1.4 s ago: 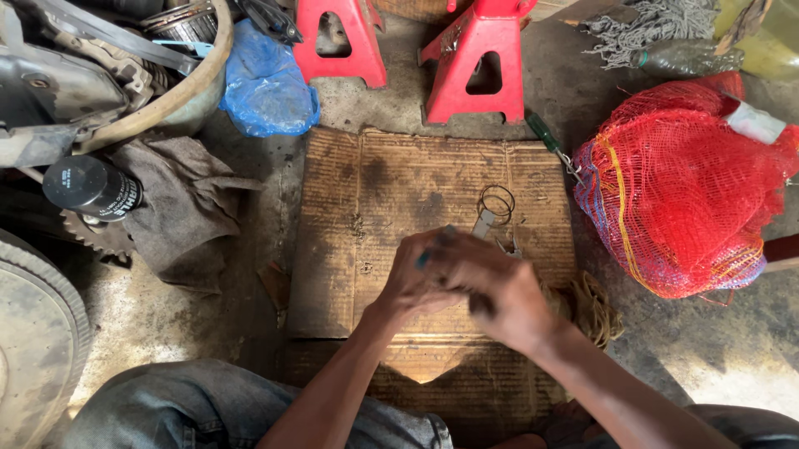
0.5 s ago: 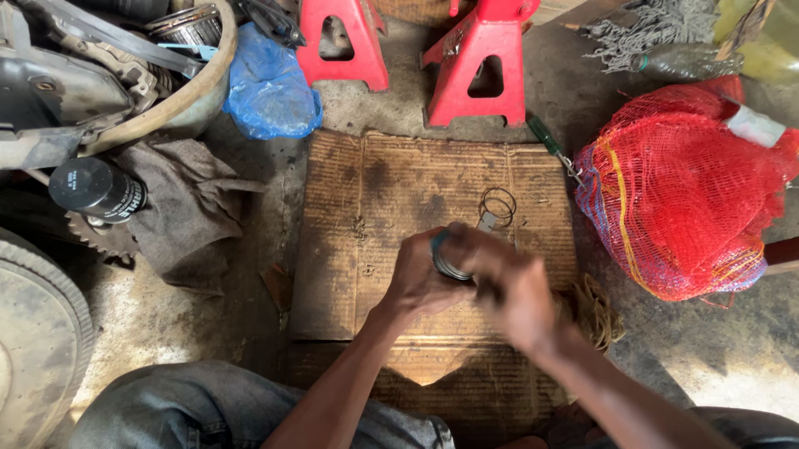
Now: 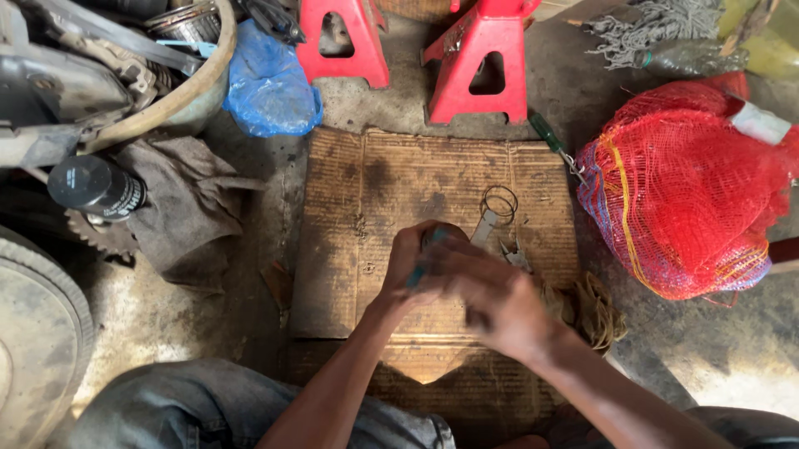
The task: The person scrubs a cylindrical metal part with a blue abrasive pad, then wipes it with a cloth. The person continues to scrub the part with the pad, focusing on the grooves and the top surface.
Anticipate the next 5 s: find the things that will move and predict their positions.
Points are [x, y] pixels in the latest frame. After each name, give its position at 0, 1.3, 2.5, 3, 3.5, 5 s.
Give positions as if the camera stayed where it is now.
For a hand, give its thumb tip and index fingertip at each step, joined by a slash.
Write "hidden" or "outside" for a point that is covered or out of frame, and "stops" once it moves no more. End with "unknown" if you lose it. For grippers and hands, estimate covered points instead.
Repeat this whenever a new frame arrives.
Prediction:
grooved metal piston: [442, 239] [449, 249] hidden [449, 263] [456, 265] [450, 260]
blue and maroon abrasive pad: [424, 259] [450, 224] [428, 258] [435, 249] [439, 245] [440, 244]
left hand: [465, 245]/[469, 238] [475, 277]/[474, 247] [473, 272]/[474, 251] [469, 290]/[471, 261] [467, 302]/[476, 270] [459, 293]/[472, 256]
right hand: [476, 266]/[440, 259] [502, 247]/[463, 230] [468, 266]/[440, 273] [493, 268]/[456, 261] [495, 276]/[452, 249] [494, 277]/[454, 248]

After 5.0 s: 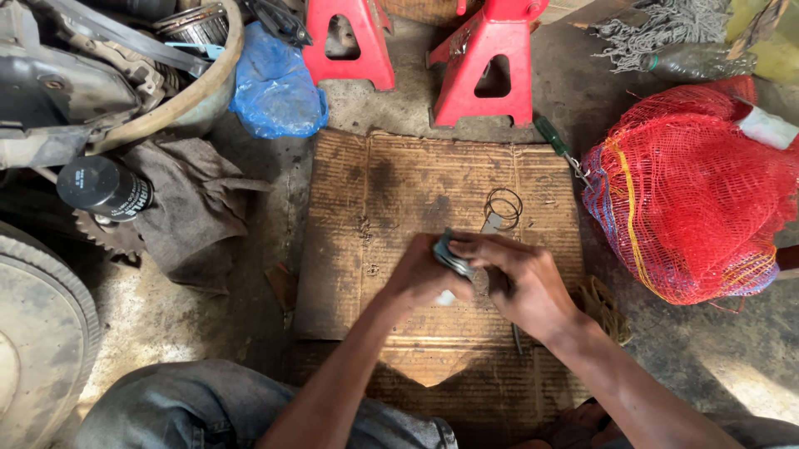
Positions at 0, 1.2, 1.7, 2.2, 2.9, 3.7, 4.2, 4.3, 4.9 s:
grooved metal piston: [454, 262] [436, 244] [442, 254] [470, 276] [444, 251] [442, 248] [440, 247] [440, 246] [441, 240]
blue and maroon abrasive pad: [444, 246] [452, 243] [438, 241] [446, 242] [457, 244] [453, 229] [449, 231] stops
left hand: [463, 296]/[476, 258] [461, 279]/[466, 252] [471, 291]/[467, 271] [464, 315]/[474, 288] [472, 280]/[473, 258] [484, 273]/[471, 262] [476, 262]/[457, 255] [475, 267]/[457, 261] [461, 264]/[443, 243]
right hand: [498, 279]/[458, 250] [501, 273]/[457, 248] [457, 259]/[444, 238] [455, 245]/[445, 233] [461, 262]/[443, 240] [448, 255]/[433, 225] [455, 253]/[435, 222] [455, 241]/[438, 214] [453, 241]/[439, 212]

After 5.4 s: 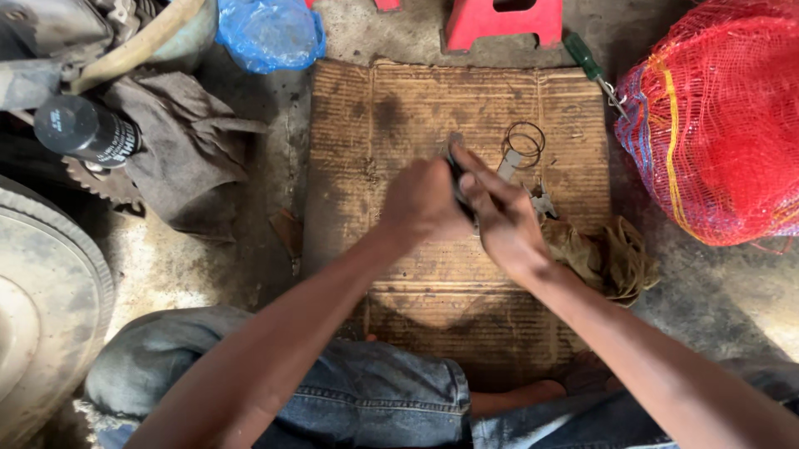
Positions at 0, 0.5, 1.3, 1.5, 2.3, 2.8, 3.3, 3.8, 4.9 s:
grooved metal piston: [457, 185] [462, 185] [423, 191] [422, 186] [470, 210] [448, 191] [493, 220] [497, 243] [374, 129]
blue and maroon abrasive pad: [454, 168] [462, 168] [446, 147] stops
olive-brown cloth: [602, 258] [602, 258] [602, 258] [587, 258] [505, 146] [568, 130] [559, 162] [528, 191] [610, 231]
left hand: [475, 211]/[454, 207] [468, 214]/[455, 197] [427, 222]/[435, 178] [429, 219]/[437, 170] [455, 240]/[454, 207] [458, 241]/[467, 196] [499, 254]/[508, 208] [503, 251]/[504, 208] [413, 152]/[389, 118]
right hand: [471, 182]/[454, 147] [476, 184]/[458, 152] [532, 206]/[523, 173] [563, 247]/[590, 199] [478, 167]/[476, 164] [563, 139]/[554, 130] [562, 126]/[567, 118] [531, 157]/[538, 151] [467, 149]/[490, 122]

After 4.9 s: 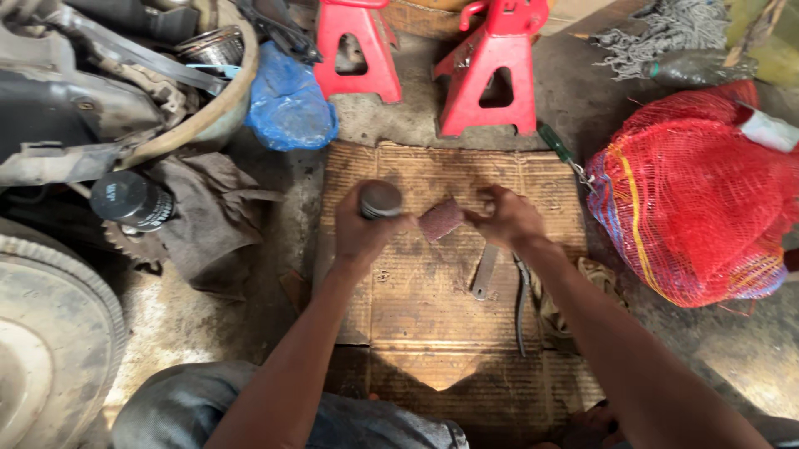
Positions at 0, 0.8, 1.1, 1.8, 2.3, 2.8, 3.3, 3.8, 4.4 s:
grooved metal piston: [380, 201] [443, 253] [452, 250] [456, 255] [456, 259] [466, 259] [462, 256] [460, 256] [470, 261]
blue and maroon abrasive pad: [441, 220] [462, 229] [469, 232] [455, 232] [456, 238] [464, 235] [466, 232] [469, 229] hidden
left hand: [413, 220]/[392, 191] [455, 268]/[447, 236] [462, 265]/[447, 232] [464, 279]/[450, 234] [464, 286]/[452, 241] [466, 291]/[460, 242] [467, 293]/[459, 242] [462, 290]/[453, 237] [467, 293]/[462, 246]
right hand: [459, 216]/[478, 193] [463, 258]/[460, 228] [461, 264]/[463, 239] [489, 265]/[458, 239] [509, 268]/[465, 254] [515, 252]/[485, 252] [515, 260]/[480, 258] [513, 265]/[484, 265] [516, 261]/[484, 254]

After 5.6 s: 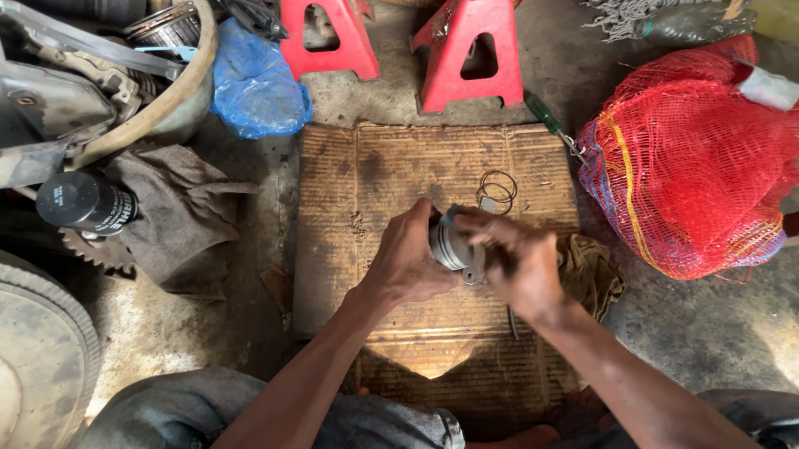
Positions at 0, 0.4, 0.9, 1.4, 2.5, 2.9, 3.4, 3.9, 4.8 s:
grooved metal piston: [449, 244] [443, 244] [452, 248] [456, 245] [459, 252] [439, 235] [448, 244] [436, 233] [469, 267]
left hand: [461, 277]/[442, 222] [458, 265]/[441, 221] [452, 275]/[445, 230] [462, 277]/[450, 230] [481, 281]/[462, 242] [464, 264]/[436, 229] [476, 272]/[452, 238] [465, 265]/[439, 227] [476, 296]/[457, 244]
right hand: [501, 236]/[459, 222] [498, 253]/[464, 256] [502, 230]/[461, 225] [505, 244]/[475, 248] [504, 239]/[467, 231] [499, 254]/[472, 261] [499, 248]/[462, 232] [492, 248]/[465, 251] [480, 211]/[458, 186]

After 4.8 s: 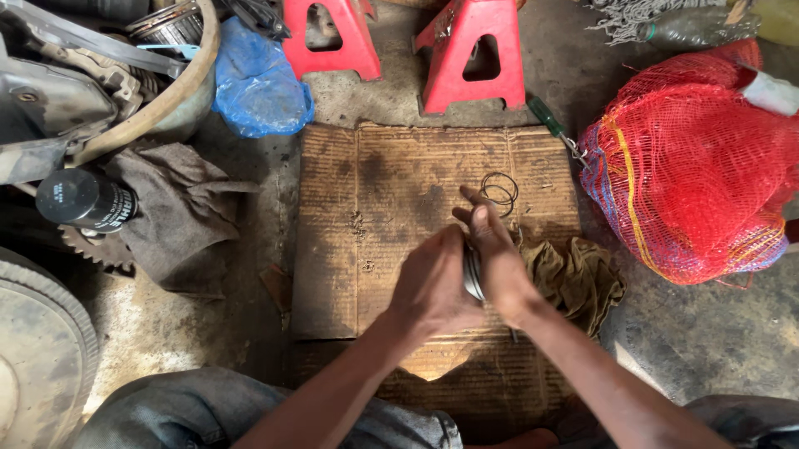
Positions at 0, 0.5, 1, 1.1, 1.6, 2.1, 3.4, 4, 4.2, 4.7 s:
grooved metal piston: [472, 271] [472, 265] [464, 267] [465, 262] [461, 264] [455, 276] [463, 284] [466, 276] [467, 273] [457, 265]
left hand: [478, 300]/[460, 247] [477, 295]/[463, 241] [488, 295]/[475, 238] [475, 295]/[457, 238] [470, 285]/[455, 248] [475, 305]/[453, 252] [480, 306]/[473, 239] [484, 311]/[465, 254] [481, 308]/[465, 259] [491, 306]/[475, 240]
right hand: [483, 215]/[462, 190] [486, 201]/[468, 177] [477, 225]/[464, 197] [476, 207]/[459, 178] [479, 207]/[459, 185] [470, 216]/[455, 185] [482, 218]/[463, 190] [473, 217]/[477, 183] [479, 213]/[477, 178] [450, 238]/[440, 185]

